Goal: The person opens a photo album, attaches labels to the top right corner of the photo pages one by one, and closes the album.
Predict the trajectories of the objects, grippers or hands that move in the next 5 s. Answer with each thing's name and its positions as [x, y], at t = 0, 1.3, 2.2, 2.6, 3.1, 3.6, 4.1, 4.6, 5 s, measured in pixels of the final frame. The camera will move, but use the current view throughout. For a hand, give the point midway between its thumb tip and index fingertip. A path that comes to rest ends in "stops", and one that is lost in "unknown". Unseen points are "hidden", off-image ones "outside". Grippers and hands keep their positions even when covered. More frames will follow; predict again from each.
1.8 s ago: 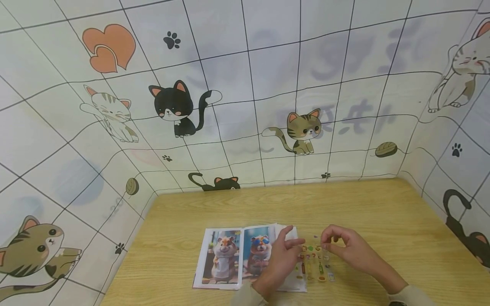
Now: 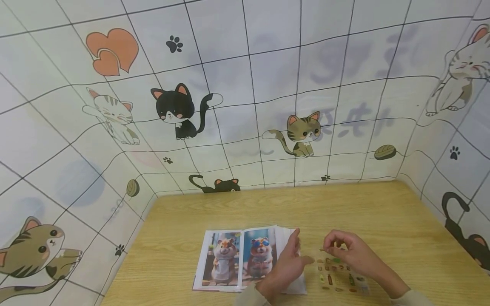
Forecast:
small sticker label: hidden [318, 249] [315, 249] [312, 249] [306, 248] [296, 245] [284, 238] [273, 233] [269, 232]
left hand: [310, 243] [281, 238] [277, 253] [279, 257] unknown

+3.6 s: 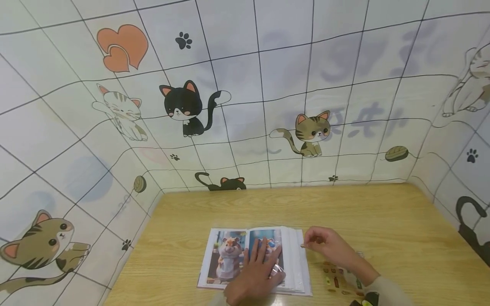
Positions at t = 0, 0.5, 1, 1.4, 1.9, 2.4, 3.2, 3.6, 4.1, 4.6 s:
small sticker label: [302, 247] [290, 239] [279, 233] stops
right hand: [307, 245] [295, 237] [284, 231] [281, 228] stops

